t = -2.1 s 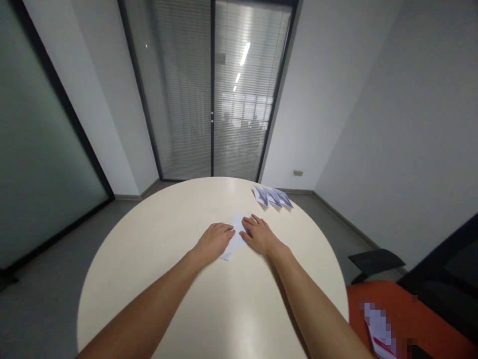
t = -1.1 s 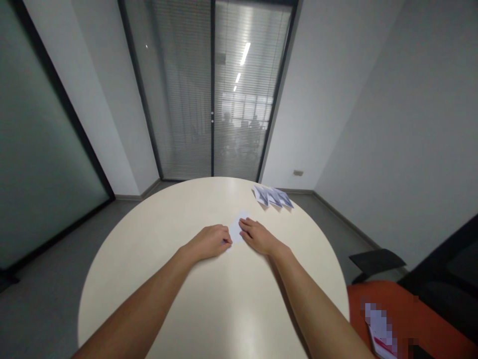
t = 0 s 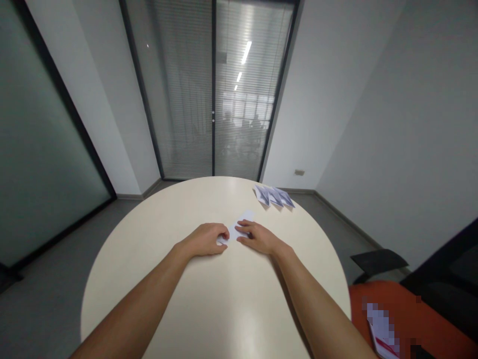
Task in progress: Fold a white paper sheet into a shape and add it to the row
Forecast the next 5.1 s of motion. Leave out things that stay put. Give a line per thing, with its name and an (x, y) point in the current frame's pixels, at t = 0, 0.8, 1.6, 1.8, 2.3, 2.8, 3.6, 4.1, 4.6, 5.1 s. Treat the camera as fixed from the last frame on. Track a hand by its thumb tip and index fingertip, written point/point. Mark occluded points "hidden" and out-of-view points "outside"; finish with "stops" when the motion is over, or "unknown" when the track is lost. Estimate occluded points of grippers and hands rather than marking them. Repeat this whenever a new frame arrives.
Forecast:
left hand: (224, 246)/(227, 240) (225, 233)/(230, 231) (225, 236)/(232, 231) (224, 235)/(229, 233) (224, 237)/(226, 239) (226, 233)/(222, 233) (224, 229)/(211, 219) (221, 228)/(216, 217) (228, 235)/(218, 218) (228, 235)/(218, 218)
right hand: (238, 239)/(234, 230) (234, 237)/(231, 238) (233, 238)/(230, 237) (234, 239)/(229, 238) (237, 241)/(230, 238) (235, 243)/(226, 234) (239, 246)/(231, 235) (241, 252)/(226, 242) (242, 245)/(233, 239) (239, 243)/(233, 241)

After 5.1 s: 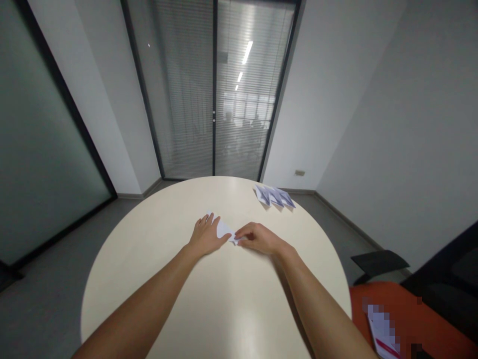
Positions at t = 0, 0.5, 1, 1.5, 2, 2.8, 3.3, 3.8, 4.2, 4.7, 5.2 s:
white folded paper sheet: (225, 230) (226, 230) (227, 229) (227, 229) (228, 230) (237, 250) (236, 228) (236, 226) stops
left hand: (228, 235)/(219, 218) (229, 234)/(219, 218) (232, 235)/(221, 219) (232, 235)/(220, 218) (233, 237)/(222, 219) (237, 260)/(244, 239) (226, 229)/(227, 226) (227, 239)/(227, 234) (225, 234)/(227, 228) (223, 230)/(226, 225) (219, 228)/(224, 223)
right hand: (239, 243)/(233, 241) (241, 237)/(238, 237) (242, 235)/(240, 235) (240, 237)/(238, 228) (240, 238)/(237, 229) (246, 231)/(237, 228) (250, 227)/(253, 228) (249, 228)/(254, 229) (249, 225)/(252, 223) (250, 224)/(250, 220) (257, 220)/(250, 214)

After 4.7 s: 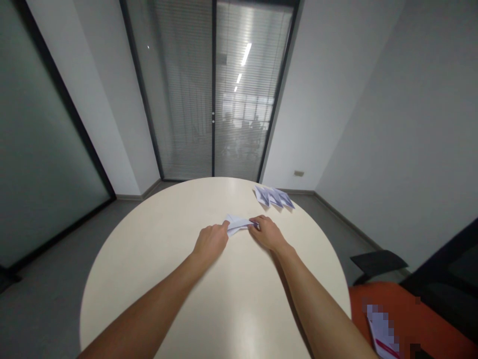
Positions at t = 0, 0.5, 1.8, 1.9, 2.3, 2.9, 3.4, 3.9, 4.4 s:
white folded paper sheet: (237, 224) (237, 225) (230, 225) (230, 222) (230, 227) (228, 234) (231, 234) stops
left hand: (223, 231)/(226, 226) (219, 229)/(224, 224) (217, 221)/(221, 215) (218, 218)/(221, 213) (226, 222)/(230, 216) (219, 228)/(217, 211) (224, 229)/(225, 214) (228, 236)/(230, 224) (228, 240)/(232, 229)
right hand: (250, 225)/(250, 221) (256, 221)/(250, 215) (235, 232)/(233, 214) (238, 229)/(233, 209) (245, 229)/(233, 211) (232, 246)/(222, 229) (232, 242)/(229, 226) (233, 244)/(230, 224) (232, 247)/(234, 224)

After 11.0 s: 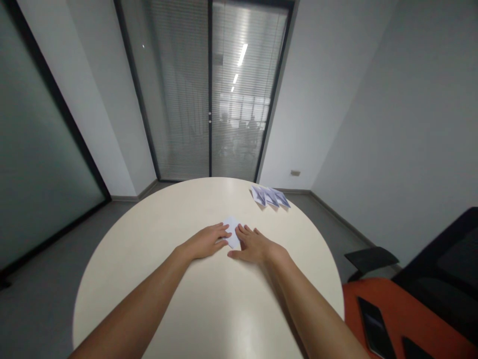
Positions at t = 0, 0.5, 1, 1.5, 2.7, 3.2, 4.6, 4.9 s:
left hand: (227, 242)/(232, 235) (227, 240)/(231, 236) (227, 235)/(227, 239) (221, 229)/(223, 227) (227, 237)/(228, 237) stops
right hand: (228, 255)/(235, 228) (231, 250)/(234, 237) (239, 241)/(239, 237) (241, 229)/(244, 236) (234, 233)/(228, 225) (244, 232)/(235, 228) (244, 235)/(236, 234) (250, 235)/(244, 236)

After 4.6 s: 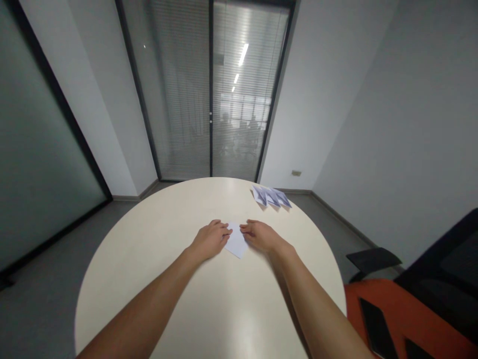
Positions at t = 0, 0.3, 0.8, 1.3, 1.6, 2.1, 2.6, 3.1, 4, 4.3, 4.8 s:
white folded paper sheet: (236, 240) (235, 238) (232, 237) (233, 236) (234, 236) (234, 234) (233, 236) (233, 235) (229, 232) stops
left hand: (228, 236)/(232, 233) (225, 235)/(229, 234) (226, 233)/(228, 234) (223, 235)/(228, 238) (226, 236)/(230, 237) (234, 241)/(229, 233) (237, 244)/(230, 234) (235, 247)/(231, 235) (231, 243)/(233, 234) stops
right hand: (245, 234)/(238, 234) (251, 234)/(246, 235) (239, 237)/(234, 235) (247, 236)/(244, 237) (248, 236)/(246, 238) (248, 235)/(247, 238) (245, 234)/(239, 230) (244, 234)/(240, 232) (241, 226)/(240, 235) (244, 227)/(245, 235) unknown

